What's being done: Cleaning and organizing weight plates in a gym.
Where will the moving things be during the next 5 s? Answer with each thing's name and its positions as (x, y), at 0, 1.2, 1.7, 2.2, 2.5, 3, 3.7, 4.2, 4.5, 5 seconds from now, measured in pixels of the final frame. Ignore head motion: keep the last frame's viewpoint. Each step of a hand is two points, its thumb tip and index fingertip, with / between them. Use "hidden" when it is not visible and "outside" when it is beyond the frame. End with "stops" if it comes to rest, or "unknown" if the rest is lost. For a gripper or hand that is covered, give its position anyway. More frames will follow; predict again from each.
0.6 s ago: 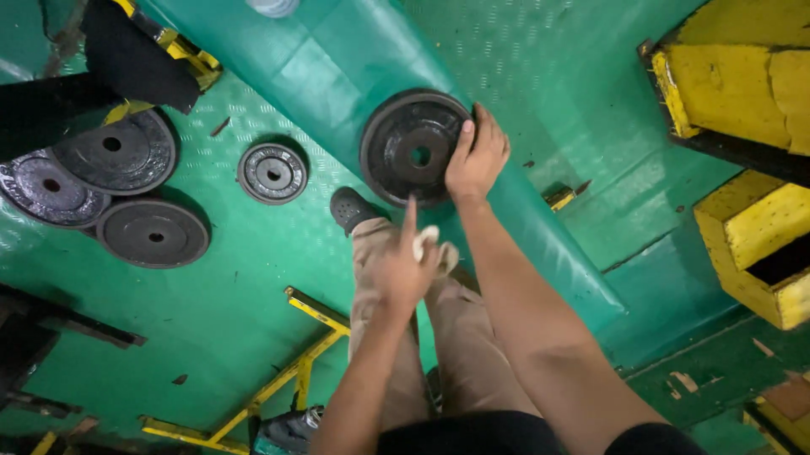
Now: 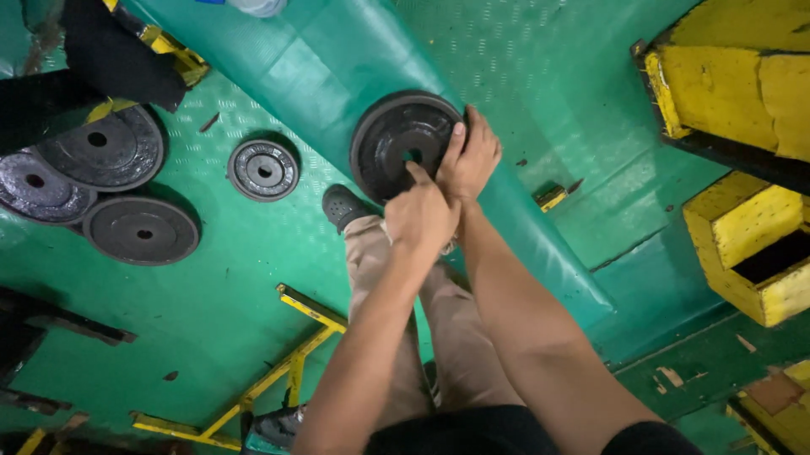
white cleaning cloth: (445, 243) (380, 146) (384, 154) (396, 198) (399, 199) (389, 189) (388, 205) (343, 153) (396, 216) (291, 150)
left hand: (453, 195)/(402, 163) (406, 159)/(375, 125) (408, 176)/(388, 138) (411, 217)/(395, 183) (415, 215)/(395, 184) (376, 198)/(365, 173) (299, 182)/(280, 176) (297, 178)/(278, 177) (299, 176)/(280, 174) (305, 175)/(282, 171)
right hand: (459, 126)/(470, 108) (453, 130)/(466, 112) (455, 127)/(467, 107) (457, 127)/(467, 108) (459, 126)/(468, 109) (436, 145)/(449, 120) (388, 222)/(362, 201) (362, 161)/(339, 137) (401, 217)/(392, 190) (285, 165)/(263, 144)

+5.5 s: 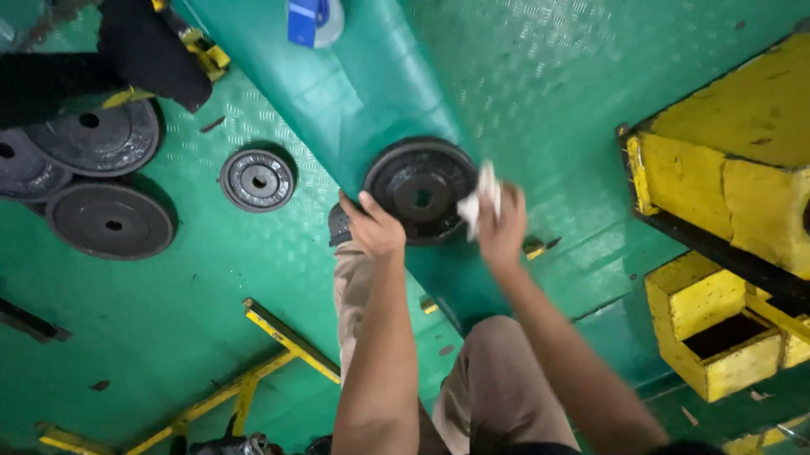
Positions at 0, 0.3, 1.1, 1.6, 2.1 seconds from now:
black weight plate: (421, 192) (421, 192) (417, 191) (372, 250) (433, 267)
white cleaning cloth: (478, 202) (441, 193) (451, 187) (414, 304) (498, 403)
left hand: (363, 192)/(340, 188) (362, 190)/(339, 186) (367, 193)/(340, 186) (362, 232)/(385, 239) (435, 291)/(436, 283)
right hand: (480, 199)/(487, 187) (441, 208)/(443, 183) (442, 192)/(474, 158) (410, 310)/(427, 299) (494, 407)/(507, 398)

